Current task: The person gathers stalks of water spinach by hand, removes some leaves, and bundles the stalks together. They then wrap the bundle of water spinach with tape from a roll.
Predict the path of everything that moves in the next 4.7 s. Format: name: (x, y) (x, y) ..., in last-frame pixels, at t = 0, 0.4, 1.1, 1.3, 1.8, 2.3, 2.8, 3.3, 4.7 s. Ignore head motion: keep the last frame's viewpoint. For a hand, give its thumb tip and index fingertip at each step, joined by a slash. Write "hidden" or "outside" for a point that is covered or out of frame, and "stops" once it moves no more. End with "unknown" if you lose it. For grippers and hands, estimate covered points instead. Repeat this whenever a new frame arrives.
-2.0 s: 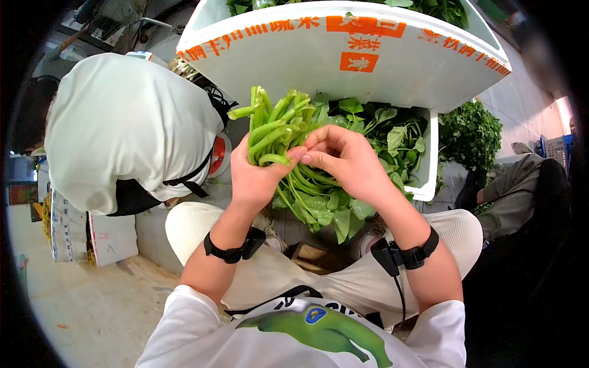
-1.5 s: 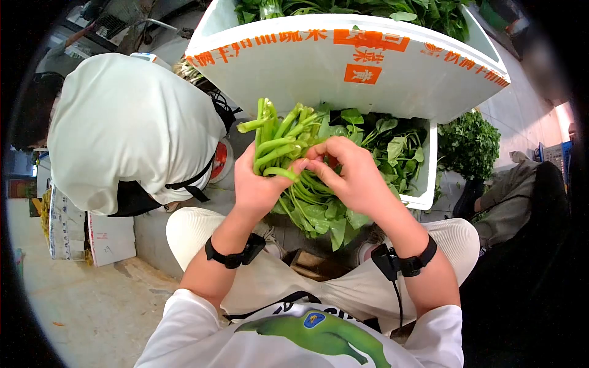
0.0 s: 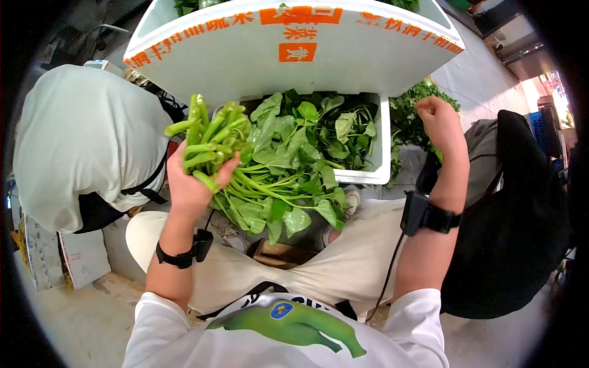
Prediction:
bunch of water spinach: (237, 170) (216, 183) (155, 206) (155, 203) (163, 194) (160, 196) (176, 184) (182, 174) (174, 174)
single water spinach stalk: hidden hidden hidden hidden hidden (260, 112) (305, 94) (283, 150) (252, 172)
small water spinach sprig: (411, 115) (402, 137) hidden hidden hidden hidden hidden hidden hidden
left hand: (235, 160)/(222, 136) (198, 171)/(185, 156) (136, 211)/(128, 200) (144, 203)/(128, 191) (159, 193)/(143, 174) (154, 187)/(146, 173) (170, 176)/(160, 154) (183, 158)/(170, 141) (174, 159)/(166, 144)
right hand: (423, 105)/(420, 102) (424, 127)/(424, 126) (278, 128)/(270, 128) (290, 138)/(280, 137) (279, 127)/(270, 118) (269, 107)/(269, 103) (309, 90)/(298, 93) (286, 128)/(275, 131) (251, 146)/(241, 151)

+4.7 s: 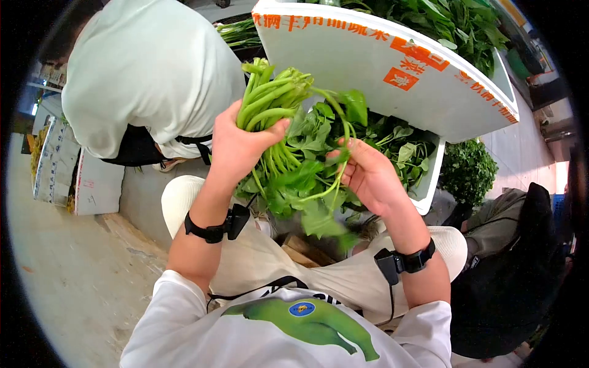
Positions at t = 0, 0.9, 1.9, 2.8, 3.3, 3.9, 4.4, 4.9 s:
bunch of water spinach: (276, 133) (285, 127) (306, 140) (329, 149) (338, 153) (335, 150) (324, 142) (337, 148)
single water spinach stalk: (342, 161) (382, 122) (323, 155) (366, 127) (366, 130) (365, 133) (347, 118) (373, 124)
left hand: (285, 120)/(276, 105) (282, 114)/(274, 94) (310, 133)/(300, 111) (331, 144)/(323, 122) (335, 147)/(333, 124) (334, 147)/(331, 122) (321, 134)/(315, 115) (341, 141)/(336, 119)
right hand: (352, 139)/(339, 140) (380, 136)/(390, 127) (325, 161)/(332, 156) (365, 125)/(370, 119) (376, 130)/(385, 124) (458, 125)/(460, 128) (468, 163)/(471, 164) (365, 131)/(358, 129)

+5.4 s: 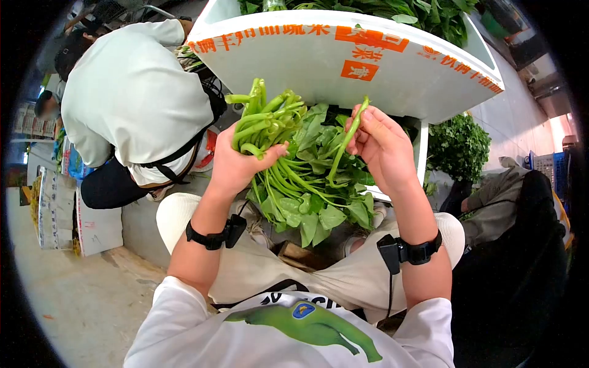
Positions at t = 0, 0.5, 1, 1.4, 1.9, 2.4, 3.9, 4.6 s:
bunch of water spinach: (283, 156) (285, 161) (292, 160) (294, 162) (295, 164) (300, 166) (290, 174) (234, 170)
single water spinach stalk: (341, 152) (316, 145) (315, 136) (315, 137) hidden hidden hidden hidden
left hand: (283, 148)/(275, 128) (289, 152)/(280, 128) (295, 155)/(285, 130) (299, 161)/(290, 133) (293, 166)/(288, 140) (301, 174)/(292, 143) (314, 184)/(303, 152) (258, 191)/(244, 147)
right hand: (367, 108)/(351, 112) (327, 127)/(325, 125) (310, 141)/(309, 136) (308, 149)/(311, 148) (313, 146)/(309, 141) (318, 152)/(305, 139) (284, 192)/(292, 120) (206, 171)/(205, 121)

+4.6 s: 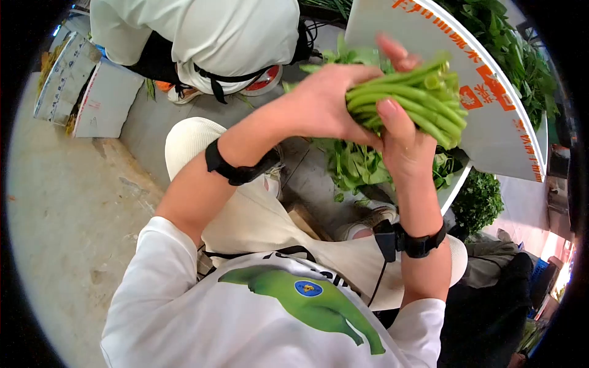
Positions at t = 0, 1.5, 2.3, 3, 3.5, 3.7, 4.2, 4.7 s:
bunch of water spinach: (377, 110) (415, 147) (443, 161) (380, 117) (314, 75) (298, 75) (283, 89) (338, 92)
left hand: (376, 142)/(380, 96) (488, 207)/(486, 202) (478, 188)/(478, 186) (402, 114)/(402, 100) (310, 46)/(306, 31) (284, 59)/(281, 47) (257, 93)/(261, 64) (321, 113)/(332, 87)
right hand: (372, 94)/(393, 52) (459, 167)/(472, 125) (521, 225)/(528, 191) (426, 165)/(433, 154) (452, 163)/(451, 165) (449, 160)/(448, 165) (443, 151)/(435, 155) (424, 144)/(423, 140)

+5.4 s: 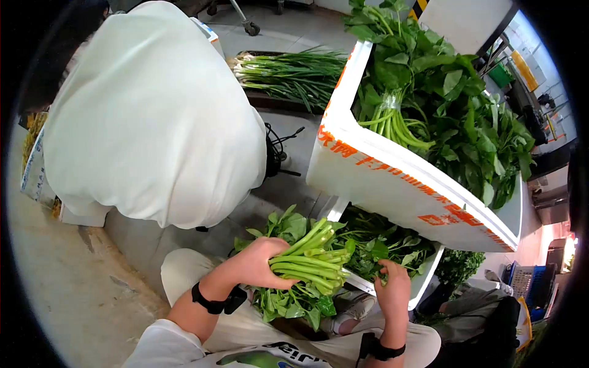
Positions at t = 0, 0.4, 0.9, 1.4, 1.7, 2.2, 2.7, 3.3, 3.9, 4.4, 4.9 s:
bunch of water spinach: (296, 262) (302, 264) (247, 288) (78, 339) (64, 305) (64, 263) (78, 272) (79, 273) (73, 270) (59, 328) hidden
roll of clear tape: (288, 163) (288, 163) hidden hidden hidden hidden hidden hidden hidden hidden (447, 352)
left hand: (294, 281)/(296, 263) (296, 276)/(298, 261) (238, 313)/(236, 275) unknown
right hand: (380, 276)/(384, 263) (390, 274)/(389, 266) (326, 253)/(320, 245) (370, 280)/(361, 273) (367, 272)/(359, 265) (312, 225)/(310, 225) (265, 185)/(270, 174) (279, 175)/(281, 171) (268, 223)/(273, 224) (301, 312)/(294, 290) outside

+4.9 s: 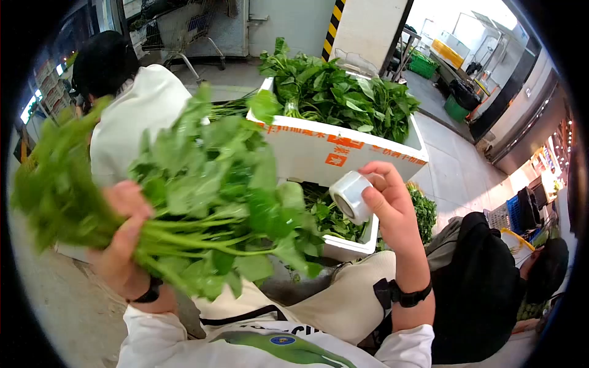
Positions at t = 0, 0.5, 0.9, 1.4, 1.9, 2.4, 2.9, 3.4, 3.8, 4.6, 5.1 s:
bunch of water spinach: (170, 212) (320, 179) (306, 164) (313, 160) (314, 167) (303, 172) (303, 172) (306, 172) (304, 177) stops
roll of clear tape: (352, 196) (359, 180) (335, 173) (332, 175) (333, 182) (322, 186) (323, 184) (320, 190) (320, 193) (323, 197) (321, 192)
left hand: (133, 222)/(129, 204) (321, 176)/(317, 158) (319, 166)/(309, 150) (322, 168)/(316, 160) (324, 177)/(317, 169) (314, 179)/(308, 170) (313, 179)/(306, 171) (313, 182)/(308, 172) (311, 186)/(307, 177) stops
right hand: (365, 185)/(360, 170) (375, 186)/(370, 159) (344, 186)/(346, 146) (333, 187)/(342, 161) (340, 195)/(349, 174) (328, 200)/(337, 176) (329, 191)/(338, 177) (336, 191)/(338, 186) (334, 188)/(336, 185) (338, 184)/(340, 183) (325, 196)/(331, 181)

